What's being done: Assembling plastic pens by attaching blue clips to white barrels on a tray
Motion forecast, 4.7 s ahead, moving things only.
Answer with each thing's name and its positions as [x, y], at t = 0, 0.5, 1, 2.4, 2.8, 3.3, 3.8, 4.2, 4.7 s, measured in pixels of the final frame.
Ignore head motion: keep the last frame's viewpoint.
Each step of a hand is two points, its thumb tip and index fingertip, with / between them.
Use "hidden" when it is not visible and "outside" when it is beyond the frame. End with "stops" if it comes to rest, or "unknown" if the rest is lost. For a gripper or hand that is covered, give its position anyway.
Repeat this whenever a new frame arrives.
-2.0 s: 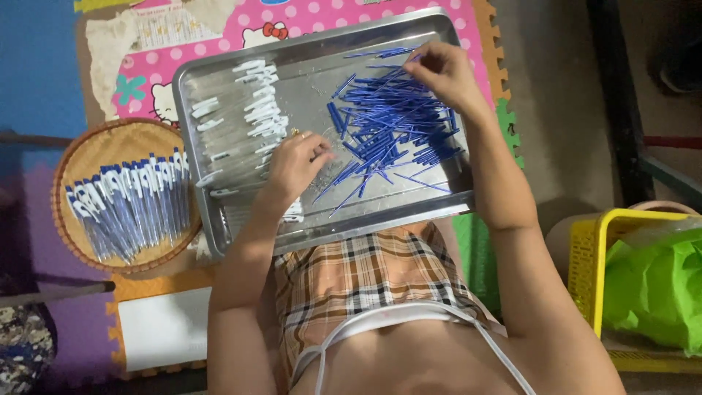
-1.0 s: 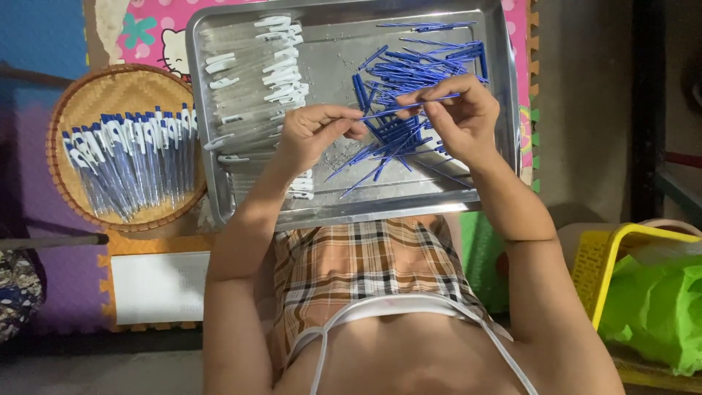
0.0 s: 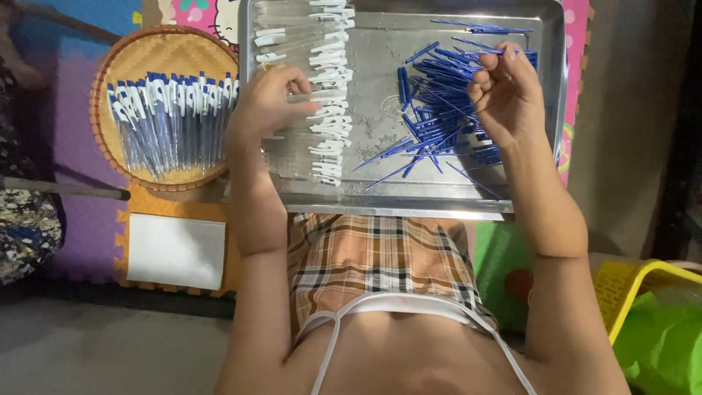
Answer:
thin blue ink refill: [496, 52] [483, 57] [439, 101] [357, 111] hidden hidden hidden hidden hidden
clear pen barrel with white clip: hidden [300, 110] [340, 116] [363, 96] [374, 99] [388, 109] [400, 129] [403, 135] [405, 141]
blue pen plunger piece: hidden hidden hidden hidden [436, 107] [420, 123] [442, 112] [450, 110] [442, 115]
left hand: [315, 111]/[302, 101] [317, 123]/[315, 111] [349, 130]/[348, 115] [361, 88]/[373, 76] [375, 103]/[385, 88] [396, 128]/[396, 104] [399, 144]/[414, 130] [401, 148]/[415, 138] [401, 152]/[419, 136]
right hand: [511, 51]/[504, 48] [497, 55]/[488, 51] [457, 101]/[455, 89] [442, 123]/[433, 111] [436, 121]/[436, 107] [419, 134]/[414, 119] [467, 111]/[458, 101] [469, 108]/[463, 96] [450, 113]/[437, 97]

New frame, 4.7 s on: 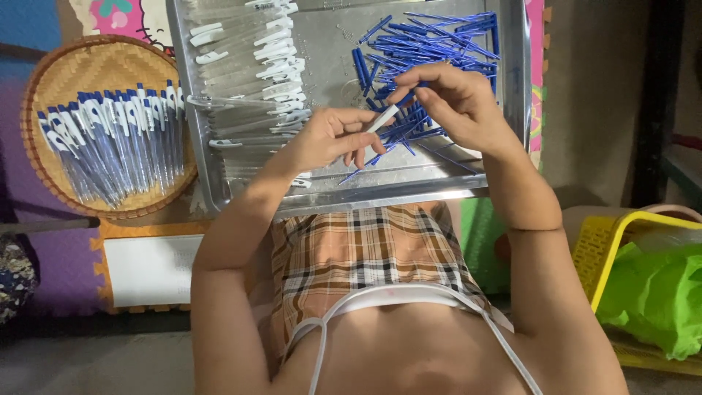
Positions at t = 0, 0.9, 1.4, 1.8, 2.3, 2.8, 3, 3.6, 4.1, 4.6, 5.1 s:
clear pen barrel with white clip: [374, 128] [377, 141] [368, 132] [368, 135] [375, 128] [386, 102] [382, 106] [387, 116] [388, 110] [198, 104] hidden
blue pen plunger piece: [408, 98] [403, 114] [395, 94] [391, 100] hidden hidden hidden hidden hidden hidden hidden
left hand: [371, 140]/[388, 122] [380, 152]/[397, 149] [372, 137]/[389, 124] [373, 140]/[388, 129] [375, 141]/[394, 129] [384, 135]/[391, 113] [379, 132]/[389, 113] [384, 135]/[397, 120] [387, 128]/[392, 119] [241, 102]/[220, 61] [145, 145]/[122, 128]
right hand: [417, 94]/[401, 79] [406, 117]/[386, 106] [397, 101]/[392, 83] [398, 113]/[387, 97] [396, 109]/[393, 79] [372, 117]/[360, 97] [368, 117]/[359, 99] [407, 73]/[389, 118] [368, 110]/[361, 95] [439, 51]/[419, 49] [474, 32]/[457, 30]

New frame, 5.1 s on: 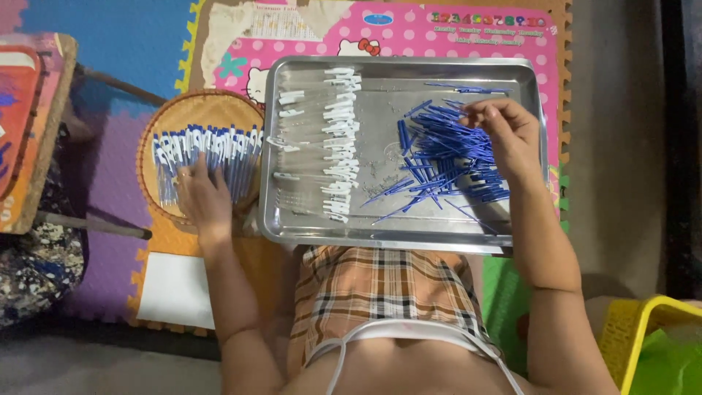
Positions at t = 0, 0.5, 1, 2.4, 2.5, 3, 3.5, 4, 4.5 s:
thin blue ink refill: hidden hidden hidden [441, 213] [451, 211] [445, 214] [430, 219] [496, 205] [486, 204]
left hand: [217, 171]/[204, 156] [356, 154]/[368, 150] [367, 134]/[371, 128] [384, 214]/[387, 207] [388, 216]/[389, 204] [396, 222]/[394, 209] [412, 229]/[416, 224] [334, 163]/[341, 148] [291, 127]/[297, 124]
right hand: [490, 106]/[477, 104] [484, 106]/[476, 101] [444, 127]/[440, 121] [460, 225]/[455, 220] [458, 220]/[457, 213] [457, 213]/[447, 214] [433, 219]/[424, 223] [510, 199]/[501, 193] [500, 200]/[492, 195]

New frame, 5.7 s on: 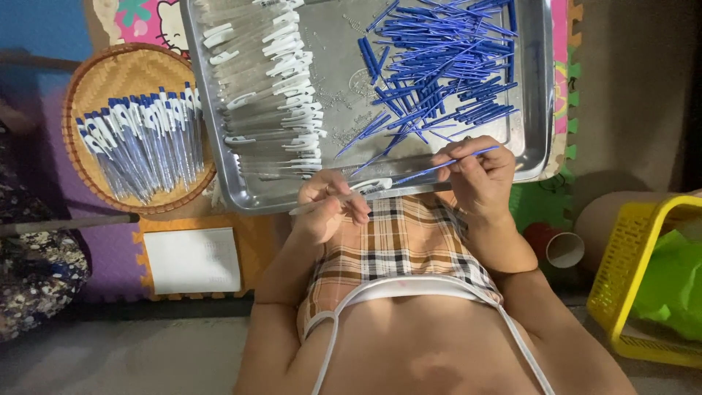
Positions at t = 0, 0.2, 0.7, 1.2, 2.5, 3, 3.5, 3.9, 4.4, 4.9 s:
thin blue ink refill: [448, 163] [450, 162] [444, 163] [433, 185] [354, 194] [354, 194] hidden hidden hidden hidden
clear pen barrel with white clip: [346, 195] [349, 198] [365, 204] [406, 214] [360, 180] [359, 181] [383, 170] [384, 182] [384, 194] [391, 197]
blue pen plunger piece: hidden hidden hidden hidden hidden hidden [419, 165] [428, 156] [431, 162] [434, 162]
left hand: [336, 199]/[342, 187] [341, 201]/[346, 189] [365, 215]/[366, 205] [386, 233]/[399, 225] [350, 189]/[346, 177] [352, 191]/[349, 174] [382, 182]/[383, 155] [380, 194]/[381, 172] [383, 204]/[385, 183] [386, 210]/[390, 188]
right hand: [464, 159]/[457, 155] [468, 159]/[461, 154] [452, 161]/[441, 162] [425, 195]/[416, 187] [473, 112]/[472, 114] [480, 119]/[478, 106] [433, 167]/[431, 162] [443, 150]/[438, 145] [445, 154]/[444, 146] [448, 152]/[446, 145]

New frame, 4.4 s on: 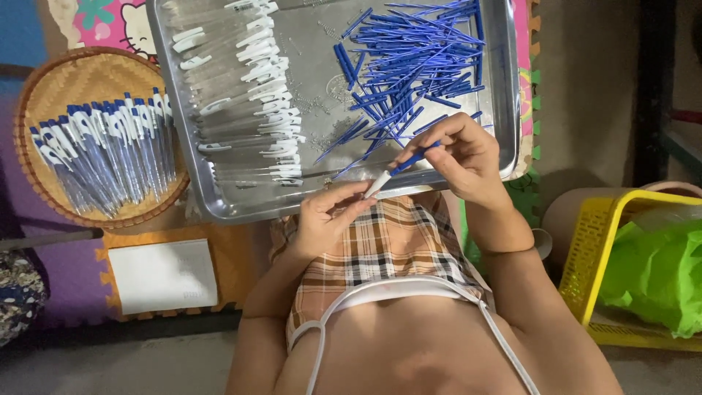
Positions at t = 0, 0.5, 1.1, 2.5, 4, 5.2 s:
clear pen barrel with white clip: [370, 192] [376, 194] [381, 189] [383, 177] hidden hidden
blue pen plunger piece: [415, 158] [417, 158] [404, 160] [396, 150] hidden hidden
left hand: [368, 203]/[369, 182] [371, 209]/[374, 186] [374, 209]/[379, 181] [379, 198]/[376, 179] [137, 159]/[112, 152] [325, 100]/[328, 100]
right hand: [427, 149]/[426, 142] [430, 148]/[428, 141] [401, 168]/[391, 164] [367, 184]/[361, 168] [458, 137]/[458, 113] [421, 141]/[414, 129]

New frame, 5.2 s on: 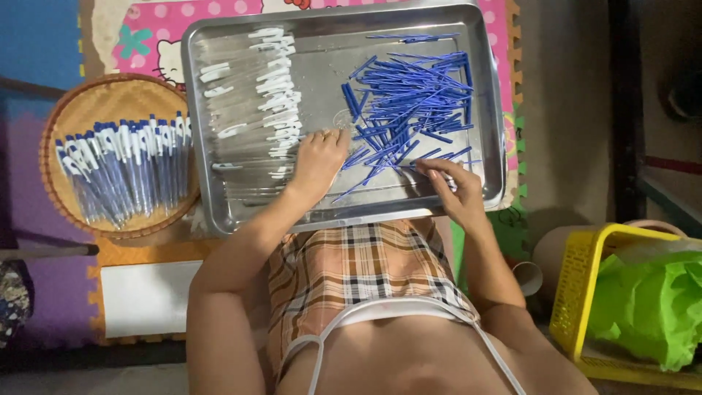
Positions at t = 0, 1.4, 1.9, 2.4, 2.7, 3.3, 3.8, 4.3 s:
thin blue ink refill: hidden [428, 155] [407, 159] [396, 162] [402, 157] [412, 156] [409, 158] [398, 146]
clear pen barrel with white clip: [247, 126] [247, 126] [247, 126] [247, 126] [247, 126] [248, 121] [249, 117] [292, 111]
left hand: [339, 132]/[341, 133] [361, 150]/[365, 149] [364, 160]/[368, 143] [369, 165]/[372, 157] [354, 146]/[355, 132] [279, 117]/[272, 103] [275, 101]/[279, 89] [275, 104]/[265, 96]
right hand: [425, 172]/[418, 161] [458, 153]/[447, 148] [430, 160]/[420, 155] [409, 160]/[398, 157] [426, 150]/[415, 146] [431, 150]/[422, 144] [430, 151]/[420, 145] [421, 158]/[419, 144]

